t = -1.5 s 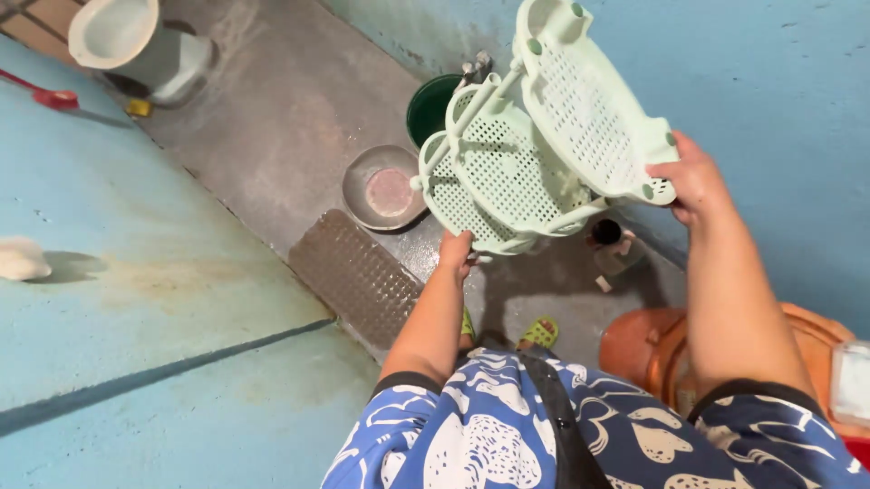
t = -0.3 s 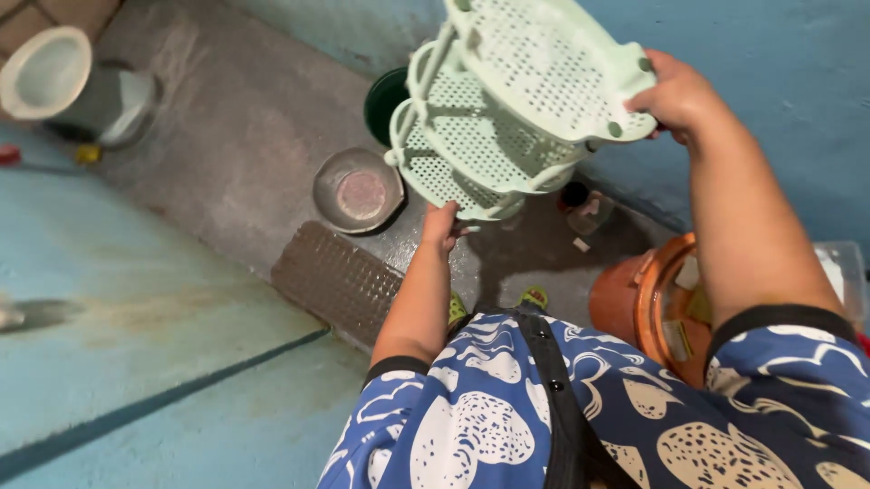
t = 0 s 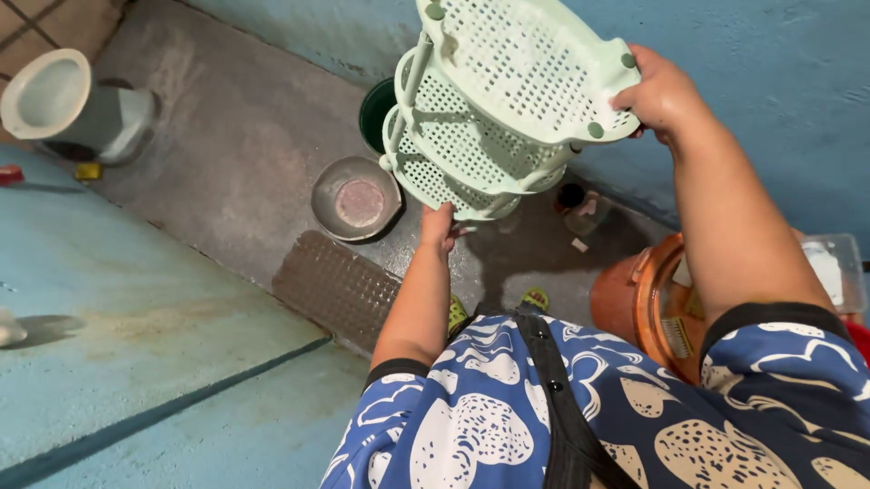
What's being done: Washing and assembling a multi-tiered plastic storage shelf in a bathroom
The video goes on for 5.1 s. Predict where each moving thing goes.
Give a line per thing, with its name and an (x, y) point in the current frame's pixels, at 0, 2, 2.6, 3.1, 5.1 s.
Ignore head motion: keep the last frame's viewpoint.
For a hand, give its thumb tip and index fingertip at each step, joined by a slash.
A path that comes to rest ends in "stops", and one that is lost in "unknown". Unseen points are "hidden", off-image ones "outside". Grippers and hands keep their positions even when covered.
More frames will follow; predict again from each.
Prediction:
mint green tiered plastic shelf: (500, 98) (533, 92) (540, 83) (512, 78) (525, 110)
left hand: (453, 207)/(442, 193) (459, 184)/(455, 165) (477, 170)/(478, 147) (452, 102)/(432, 75) (589, 87)/(590, 44)
right hand: (615, 105)/(613, 47) (660, 3)/outside (583, 128)/(579, 135) (538, 126)/(551, 122) (556, 174)/(575, 165)

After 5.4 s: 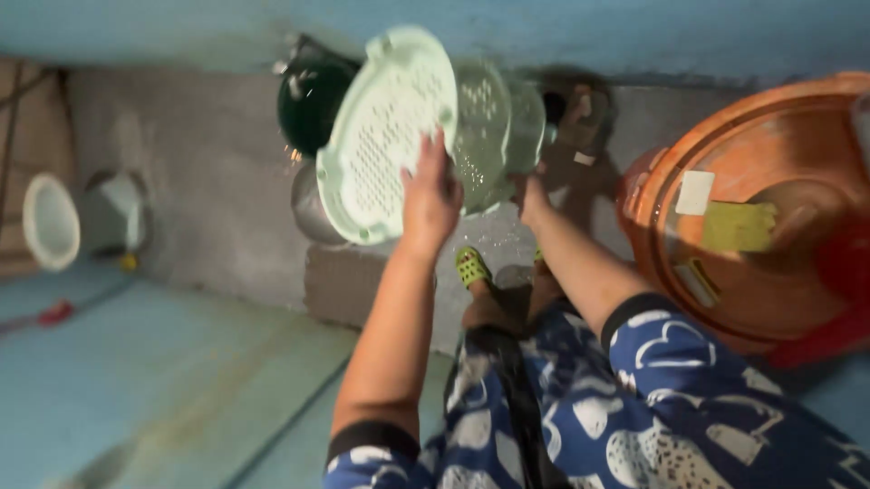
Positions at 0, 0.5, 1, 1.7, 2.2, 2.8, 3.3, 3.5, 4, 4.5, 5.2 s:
mint green tiered plastic shelf: (428, 136) (445, 143) (474, 118) (467, 125) stops
red plastic water dipper: (843, 288) hidden hidden outside (618, 206) (333, 137) (307, 125) (330, 119) (327, 107) (331, 131) (398, 106)
left hand: (453, 183)/(437, 129) (465, 189)/(475, 157) (475, 175)/(499, 160) (491, 215)/(495, 197) (473, 211)/(477, 190) (383, 174)/(388, 173) (353, 164)/(347, 160) (366, 162)/(355, 151) (340, 159)/(342, 159) (352, 198)/(350, 194) (414, 195)/(407, 185)
right hand: (505, 174)/(524, 155) (507, 173)/(503, 173) (529, 168)/(535, 158) outside unknown

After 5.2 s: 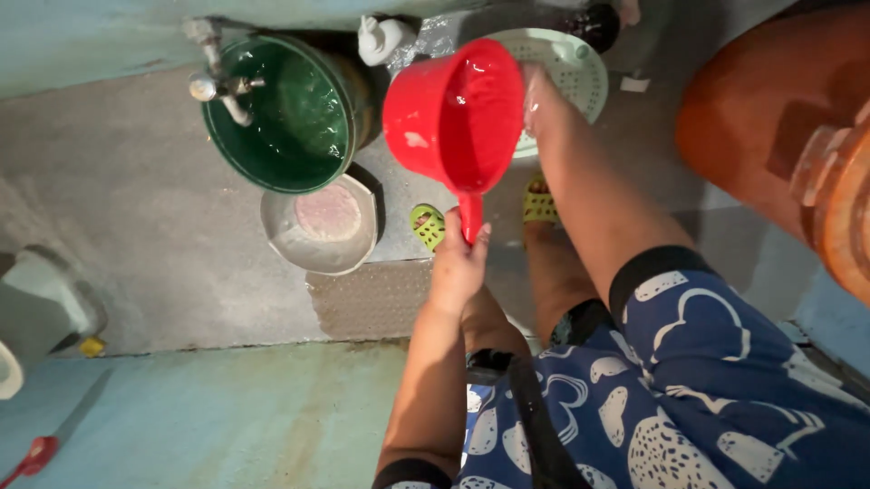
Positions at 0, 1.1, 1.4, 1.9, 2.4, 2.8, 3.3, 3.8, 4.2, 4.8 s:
mint green tiered plastic shelf: (564, 82) (564, 82) (564, 82) (564, 82) (511, 98) (473, 70) (492, 65) (490, 68) (493, 70) (480, 61)
red plastic water dipper: (457, 120) (555, 91) (580, 78) (525, 76) (512, 63) (573, 65) (655, 47) (691, 74) (736, 77) (861, 105)
left hand: (488, 229)/(468, 213) (581, 209)/(547, 177) (506, 146)/(494, 144) (473, 82)/(456, 69) (464, 110)/(451, 119) (464, 91)/(430, 83) (452, 98)/(418, 89) (441, 101)/(419, 91) (441, 97)/(416, 95) (454, 112)/(423, 114)
right hand: (503, 58)/(496, 74) (529, 142)/(536, 163) (582, 130)/(607, 99) (571, 105)/(618, 24) (553, 98)/(597, 21) (594, 111)/(646, 38) (674, 60)/(710, 42) (634, 115)/(641, 111) (652, 126)/(678, 105) outside

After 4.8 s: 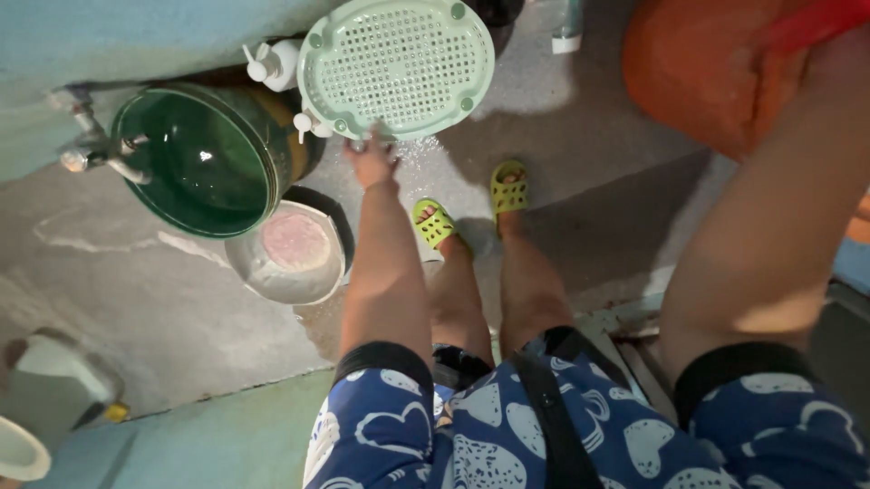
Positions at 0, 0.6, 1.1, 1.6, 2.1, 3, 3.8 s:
mint green tiered plastic shelf: (396, 69) (405, 76) (415, 67) (396, 62) (408, 72) (369, 57) (369, 57)
left hand: (379, 130)/(353, 138) (342, 122)/(343, 122) (351, 119)/(355, 131) (316, 51)/(314, 55) (318, 80)/(297, 79) (405, 145)/(395, 145) (526, 50)/(505, 0)
right hand: outside (483, 95)/(484, 91) (489, 72)/(494, 66) outside (458, 25)/outside (522, 80)/(524, 72) (569, 27)/(574, 15)

